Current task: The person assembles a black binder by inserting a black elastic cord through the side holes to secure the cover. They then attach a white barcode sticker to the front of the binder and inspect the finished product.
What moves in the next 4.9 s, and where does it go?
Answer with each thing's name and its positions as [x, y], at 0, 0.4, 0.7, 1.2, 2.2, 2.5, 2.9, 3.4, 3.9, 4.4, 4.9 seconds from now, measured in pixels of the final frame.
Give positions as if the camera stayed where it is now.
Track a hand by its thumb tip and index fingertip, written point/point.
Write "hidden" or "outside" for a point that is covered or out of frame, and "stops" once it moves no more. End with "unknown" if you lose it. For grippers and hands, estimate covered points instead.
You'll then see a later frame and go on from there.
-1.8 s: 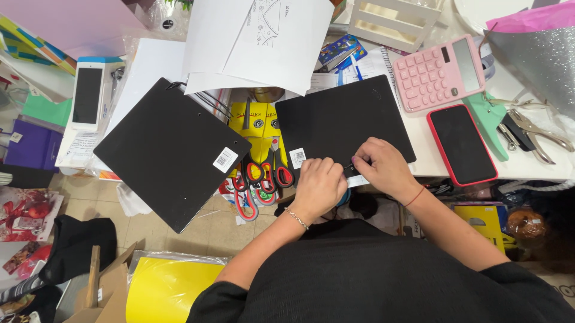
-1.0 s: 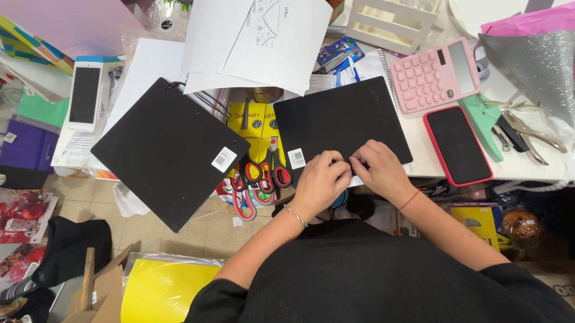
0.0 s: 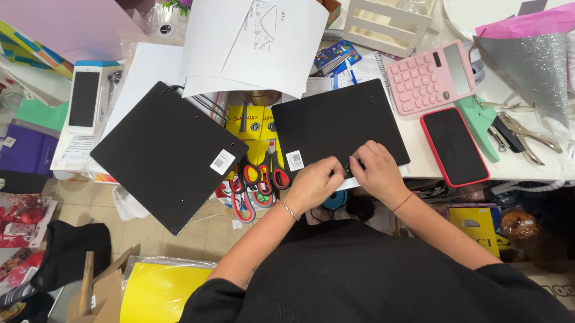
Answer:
left hand: [343, 171]/[338, 175] [343, 164]/[348, 167] [344, 173]/[348, 168] [348, 174]/[349, 170] [344, 174]/[343, 172] [343, 172]/[345, 169] [335, 164]/[342, 155] [340, 164]/[342, 161] [341, 163]/[338, 164] [339, 165]/[337, 164] [331, 163]/[330, 162]
right hand: [351, 158]/[358, 162] [352, 167]/[353, 167] [350, 171]/[356, 172] [357, 165]/[352, 161] [348, 176]/[352, 174] [346, 170]/[346, 166] [344, 168]/[349, 168] [346, 164]/[349, 158] [347, 166]/[349, 166] [350, 165]/[353, 168] [345, 176]/[351, 172]

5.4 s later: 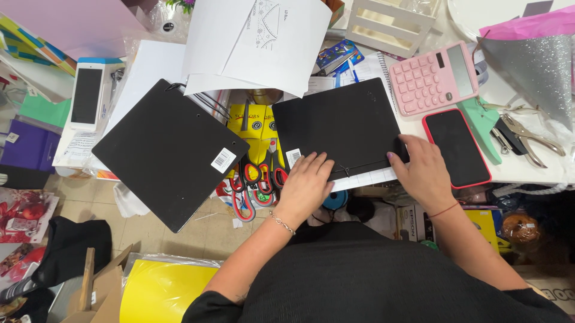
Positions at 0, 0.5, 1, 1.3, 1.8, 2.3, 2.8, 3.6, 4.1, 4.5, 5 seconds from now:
black binder with barcode sticker: [340, 127] [346, 125] [369, 112] [386, 69] [422, 99] [401, 131] [404, 126] [418, 113] [425, 109] [422, 118] [430, 113]
black elastic cord: [348, 170] [360, 164] [369, 136] [364, 122] [357, 103] [344, 125] hidden hidden [363, 103] [362, 107] [362, 111]
left hand: [330, 181]/[330, 160] [340, 180]/[344, 162] [327, 156]/[340, 138] [307, 137]/[313, 117] [342, 147]/[341, 129] [337, 143]/[342, 144] [374, 150]/[331, 123] [384, 190]/[352, 139] [384, 188]/[352, 140] [360, 182]/[349, 139] [399, 196]/[369, 142]
right hand: [389, 154]/[398, 137] [415, 141]/[413, 131] [403, 145]/[392, 135] [383, 152]/[376, 132] [457, 149]/[454, 133] [450, 170]/[446, 162] [453, 163]/[468, 136] [478, 142]/[443, 127] [492, 145]/[457, 131] [483, 154]/[461, 141] [484, 155]/[468, 144]

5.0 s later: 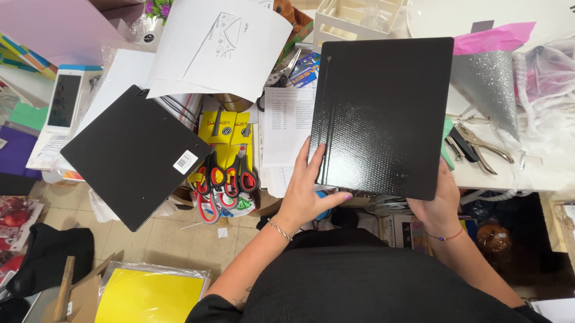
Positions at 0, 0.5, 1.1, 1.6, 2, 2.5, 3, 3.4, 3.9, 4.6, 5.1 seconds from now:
black binder with barcode sticker: [381, 118] [374, 125] [374, 132] [373, 140] [378, 140] [370, 144] [378, 145] [375, 139] [368, 139] [367, 143] [366, 144]
black elastic cord: [319, 116] [320, 120] [318, 134] [312, 151] [308, 151] [316, 142] [314, 144] [310, 134] [305, 142] [303, 141] [321, 143]
left hand: [351, 197]/[323, 145] [312, 161]/[302, 140] [299, 153]/[310, 143] [308, 162]/[315, 157] [309, 163]/[313, 158] [304, 144]/[310, 151] [308, 143]/[311, 148] [315, 148]/[301, 140] [300, 151]/[301, 150] [319, 153]/[301, 165] [325, 165]/[334, 139]
right hand: [436, 160]/[420, 150] [417, 163]/[416, 148] [416, 158]/[412, 148] [415, 158]/[411, 150] [420, 161]/[417, 152] [418, 161]/[411, 153] [424, 175]/[424, 158] [418, 164]/[416, 152] [409, 153]/[406, 145] [405, 160]/[403, 156] [403, 159]/[397, 154]

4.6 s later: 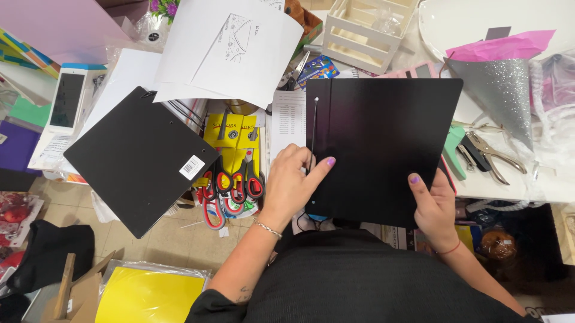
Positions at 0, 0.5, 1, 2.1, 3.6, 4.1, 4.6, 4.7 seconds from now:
black binder with barcode sticker: [377, 150] [375, 150] [383, 143] [379, 152] [386, 137] [399, 141] [394, 138] [394, 142]
black elastic cord: [313, 148] [333, 152] [331, 143] [294, 144] hidden [334, 113] hidden hidden
left hand: [330, 160]/[309, 172] [337, 175]/[347, 148] [334, 162]/[337, 146] [288, 151]/[298, 139] [352, 218]/[304, 143] [351, 217]/[330, 145] [319, 198]/[317, 144] [305, 190]/[314, 143]
right hand: [417, 169]/[414, 164] [414, 166]/[407, 162] [424, 163]/[418, 156] [426, 171]/[420, 155] [449, 173]/[450, 159] [431, 176]/[432, 158] [416, 174]/[417, 151] [414, 174]/[417, 150]

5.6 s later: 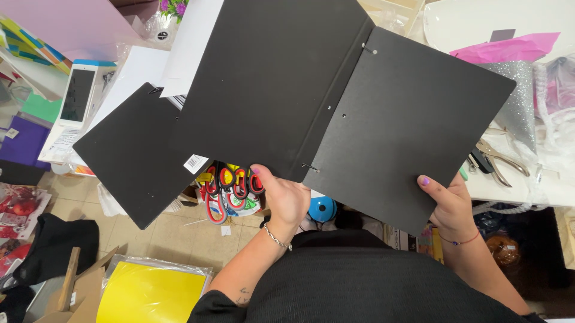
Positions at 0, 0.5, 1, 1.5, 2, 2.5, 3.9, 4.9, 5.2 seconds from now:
black binder with barcode sticker: [350, 121] [430, 144] [387, 143] [312, 137] [260, 154] stops
black binder with barcode sticker: [139, 157] [139, 157] [139, 157] [139, 157] [139, 157] [133, 158] [181, 86] [294, 194] [331, 185]
black elastic cord: hidden hidden hidden hidden hidden hidden hidden [211, 188] [227, 190]
left hand: [254, 170]/[281, 183] [347, 188]/[346, 157] [342, 191]/[321, 148] [285, 167]/[268, 152] [236, 202]/[235, 187] [160, 222]/[175, 223] [117, 219]/[97, 202] [212, 206]/[211, 183] [218, 196]/[219, 186]
right hand: [423, 178]/[428, 152] [429, 174]/[426, 152] [431, 157]/[428, 145] [360, 179]/[374, 143] [313, 188]/[309, 171] [197, 199]/[181, 180] [247, 125]/[251, 127] [358, 187]/[371, 161] [390, 182]/[402, 158]

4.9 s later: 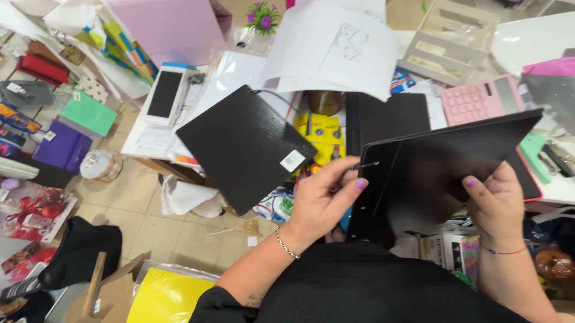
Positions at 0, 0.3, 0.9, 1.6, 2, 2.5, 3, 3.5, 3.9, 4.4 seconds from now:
black binder with barcode sticker: [436, 175] [490, 163] [437, 144] [445, 136] [453, 130] [437, 132] [427, 133] stops
black elastic cord: [359, 167] [400, 162] [415, 182] [423, 195] [429, 186] [433, 191] [428, 196] [408, 187] [440, 206] [402, 176]
left hand: [360, 184]/[358, 163] [390, 168]/[390, 160] [401, 181]/[409, 177] [425, 196]/[417, 183] [423, 185]/[417, 179] [431, 194]/[428, 188] [424, 190]/[420, 185] [401, 181]/[401, 177] [400, 185]/[399, 182] [394, 171]/[394, 172]
right hand: [468, 179]/[478, 155] [502, 174]/[515, 151] [485, 142]/[475, 131] [417, 203]/[431, 197] [430, 195]/[438, 194] [434, 197]/[443, 198] [424, 208]/[440, 210] [438, 210]/[432, 208] [435, 205]/[416, 198] [416, 199]/[415, 186]

